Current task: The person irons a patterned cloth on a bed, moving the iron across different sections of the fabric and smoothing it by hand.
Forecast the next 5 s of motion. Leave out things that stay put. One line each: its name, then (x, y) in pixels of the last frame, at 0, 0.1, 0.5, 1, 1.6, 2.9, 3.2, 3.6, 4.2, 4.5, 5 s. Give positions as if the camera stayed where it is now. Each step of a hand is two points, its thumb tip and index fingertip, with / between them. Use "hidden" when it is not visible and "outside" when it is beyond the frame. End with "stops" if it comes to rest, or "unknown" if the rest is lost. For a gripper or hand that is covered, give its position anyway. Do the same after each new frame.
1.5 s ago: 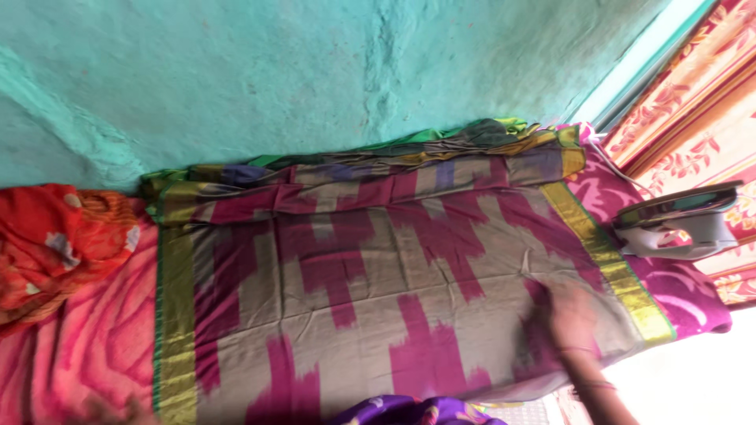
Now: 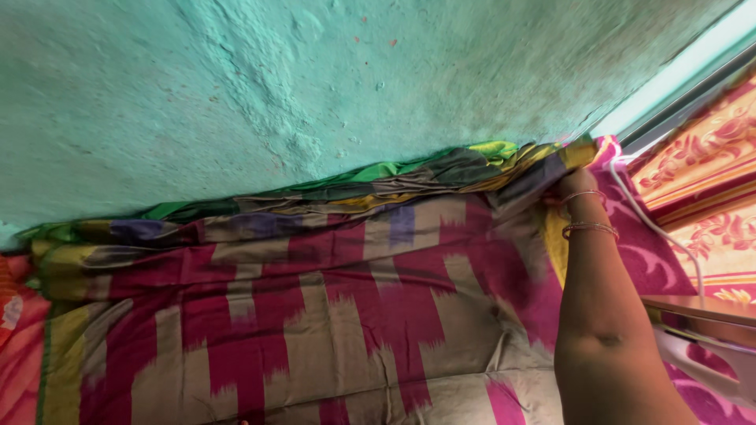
magenta and beige patterned sari: (331, 313) (328, 308) (335, 313) (356, 327) (341, 309) (340, 296) (343, 313) (353, 331) (352, 332) (350, 327) (343, 315)
left hand: (274, 397)/(262, 376) (273, 396)/(261, 375) (272, 394)/(263, 375) (291, 354)/(284, 326) (209, 255)/(200, 228) (68, 272)/(57, 287) (135, 340)/(123, 332) outside/(331, 415) outside outside outside
right hand: (552, 170)/(547, 171) (571, 167)/(575, 162) (572, 167)/(576, 163) (412, 283)/(402, 259) (420, 190)/(417, 182) (548, 146)/(552, 140) (520, 215)/(508, 194) outside/(365, 391) (613, 399)/(636, 362) outside/(565, 393) (701, 412)/(710, 421)

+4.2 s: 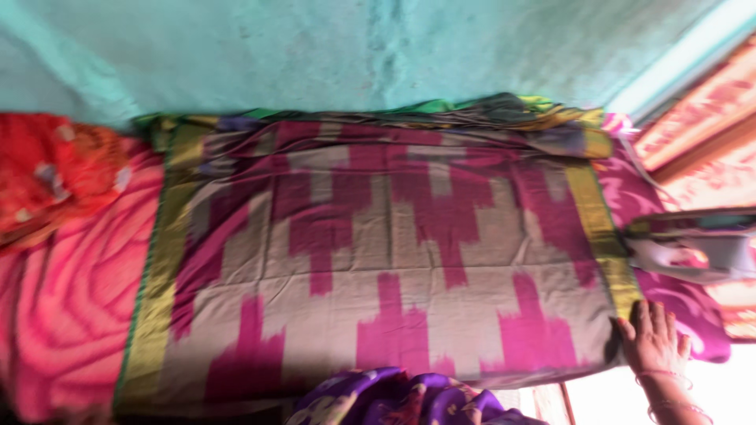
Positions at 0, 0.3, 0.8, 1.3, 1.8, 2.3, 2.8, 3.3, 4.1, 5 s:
magenta and beige patterned sari: (384, 248) (381, 246) (376, 236) (363, 238) stops
electric clothes iron: (695, 244) (695, 244) (695, 244) (695, 244) (710, 224) (678, 285) (620, 260) (616, 206) (641, 286) (638, 180)
left hand: (216, 352)/(196, 334) (276, 337)/(260, 313) (310, 339)/(298, 314) (308, 343)/(296, 320) (307, 344)/(295, 320) (304, 341)/(294, 318) (301, 335)/(292, 314) (301, 329)/(291, 311) (568, 238)/(580, 219) (567, 187)/(583, 164)
right hand: (604, 316)/(628, 288) (553, 342)/(565, 309) (675, 337)/(681, 347) (666, 345)/(674, 348) (705, 251)/(724, 241) (695, 284)/(712, 279) (616, 243)/(642, 241) (610, 191)/(637, 182) (639, 292)/(667, 287) (621, 166)/(640, 173)

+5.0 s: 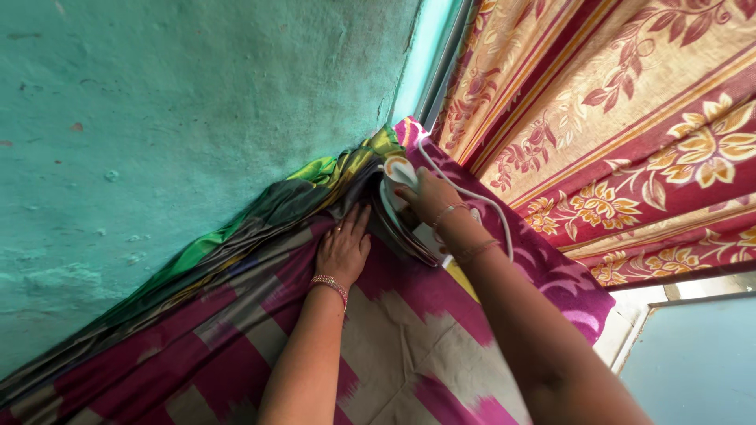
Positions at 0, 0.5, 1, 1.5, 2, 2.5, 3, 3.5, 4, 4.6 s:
electric clothes iron: (411, 213) (515, 382) (418, 283) (408, 287) (459, 370) (356, 256) (505, 382) (426, 257) (439, 249) (512, 330)
left hand: (368, 236)/(366, 206) (365, 239)/(359, 210) (349, 300)/(339, 269) (330, 301)/(321, 271) (328, 304)/(317, 274) (328, 307)/(309, 277) stops
right hand: (396, 191)/(418, 181) (526, 393)/(543, 368) (412, 272)/(428, 256) (393, 282)/(408, 259) (457, 377)/(471, 344) (327, 242)/(350, 225) (501, 383)/(520, 359) (418, 243)/(438, 225) (433, 241)/(449, 217) (510, 323)/(528, 301)

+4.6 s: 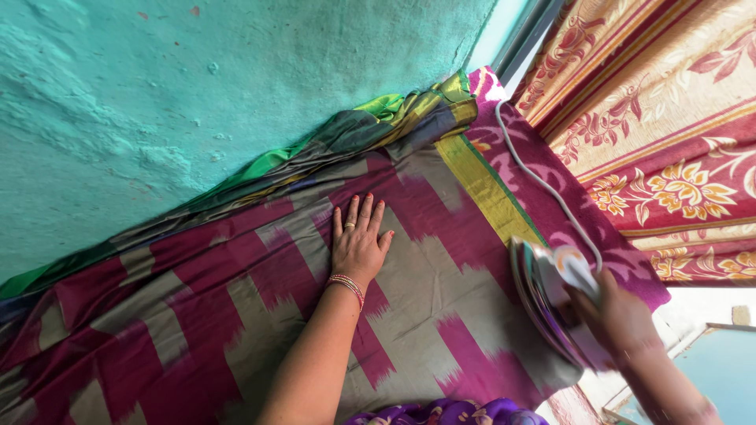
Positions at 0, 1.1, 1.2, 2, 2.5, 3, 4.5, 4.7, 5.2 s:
magenta and beige patterned sari: (242, 309) (242, 309) (242, 309) (242, 309) (242, 309) (242, 309) (307, 273) stops
electric clothes iron: (561, 305) (582, 321) (586, 333) (458, 192) (505, 337) (443, 208) (581, 329) (579, 326) (568, 277)
left hand: (392, 232)/(380, 200) (390, 231)/(380, 200) (390, 232)/(380, 202) (397, 231)/(387, 201) (400, 231)/(390, 201) (393, 229)/(387, 198) (534, 226)/(543, 216) (536, 228)/(543, 222) (521, 198)/(523, 198)
right hand: (567, 292)/(591, 277) (590, 312)/(610, 298) (592, 323)/(615, 312) (452, 169)/(470, 159) (504, 336)/(527, 316) (439, 188)/(459, 177) (587, 324)/(611, 321) (586, 319)/(610, 313) (571, 264)/(597, 261)

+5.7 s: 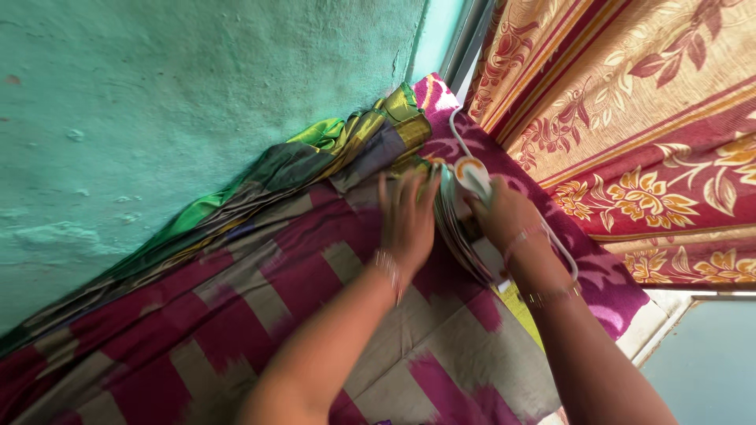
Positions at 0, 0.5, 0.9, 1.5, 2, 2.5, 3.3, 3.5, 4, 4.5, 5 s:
electric clothes iron: (470, 221) (468, 281) (450, 306) (413, 247) (450, 393) (372, 232) (437, 402) (403, 310) (379, 259) outside (348, 279)
left hand: (430, 208)/(438, 179) outside/(284, 412) outside outside outside outside outside outside outside outside outside
right hand: (467, 197)/(492, 190) (463, 260)/(484, 247) (444, 284)/(467, 271) (399, 221)/(417, 205) (451, 383)/(473, 360) (357, 208)/(382, 193) (435, 383)/(455, 360) (397, 291)/(420, 273) (364, 236)/(391, 217) outside/(422, 402) (330, 255)/(356, 241)

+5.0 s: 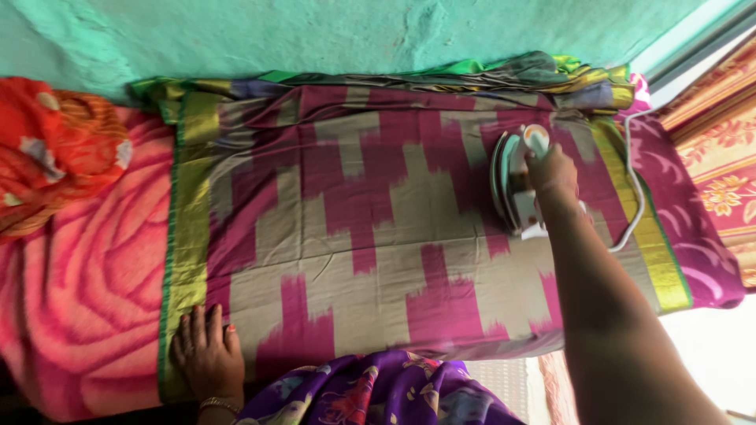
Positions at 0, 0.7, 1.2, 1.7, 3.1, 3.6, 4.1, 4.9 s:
electric clothes iron: (522, 181) (503, 309) (496, 200) (487, 202) (487, 220) (478, 266) (457, 158) (460, 291)
left hand: (230, 325)/(215, 305) (229, 332)/(213, 311) (231, 329)/(215, 309) (220, 339)/(204, 318) stops
right hand: (527, 154)/(549, 156) (507, 302)/(516, 292) (495, 178)/(506, 186) (487, 182)/(501, 182) (487, 204)/(502, 199) (480, 256)/(498, 243) (456, 136)/(475, 126) (458, 276)/(479, 265)

